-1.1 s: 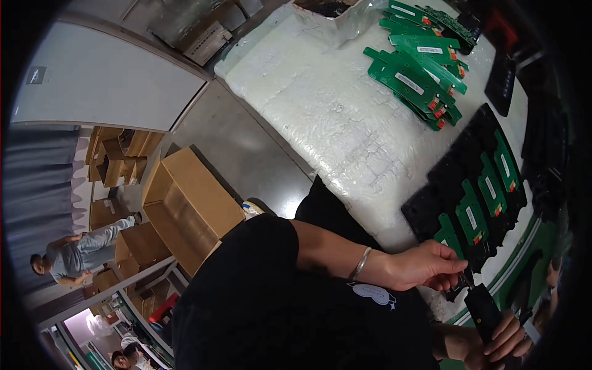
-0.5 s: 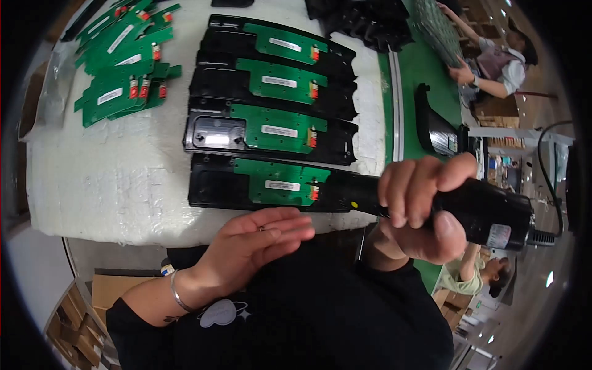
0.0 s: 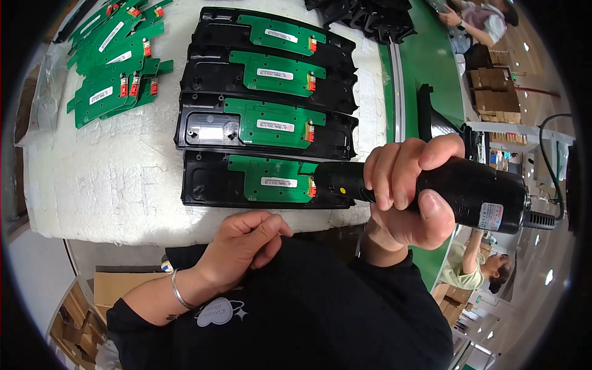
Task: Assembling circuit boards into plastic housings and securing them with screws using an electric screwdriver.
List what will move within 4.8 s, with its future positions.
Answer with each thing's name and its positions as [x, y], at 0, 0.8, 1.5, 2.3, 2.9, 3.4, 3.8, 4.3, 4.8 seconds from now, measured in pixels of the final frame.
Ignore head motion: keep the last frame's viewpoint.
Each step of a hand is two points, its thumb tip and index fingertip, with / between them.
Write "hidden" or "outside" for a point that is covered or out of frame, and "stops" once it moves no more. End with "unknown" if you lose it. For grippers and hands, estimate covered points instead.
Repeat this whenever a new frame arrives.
black electric screwdriver: [433, 191] [432, 261] [433, 225] [419, 225] [455, 271] [437, 254] [454, 201] [450, 187] [454, 184]
left hand: [277, 222]/[285, 238] [284, 204]/[291, 207] [288, 227]/[305, 216] [291, 221]/[300, 223] [292, 195]/[303, 196] [289, 192]/[297, 203] [310, 201]/[330, 204] [280, 167]/[299, 160] [283, 165]/[301, 160]
right hand: [433, 206]/[436, 156] [466, 326]/[497, 278] [425, 255]/[447, 207] [437, 252]/[444, 209] [472, 307]/[491, 264] [470, 306]/[492, 265] [470, 219]/[478, 178] [447, 190]/[442, 158] [448, 189]/[443, 159]

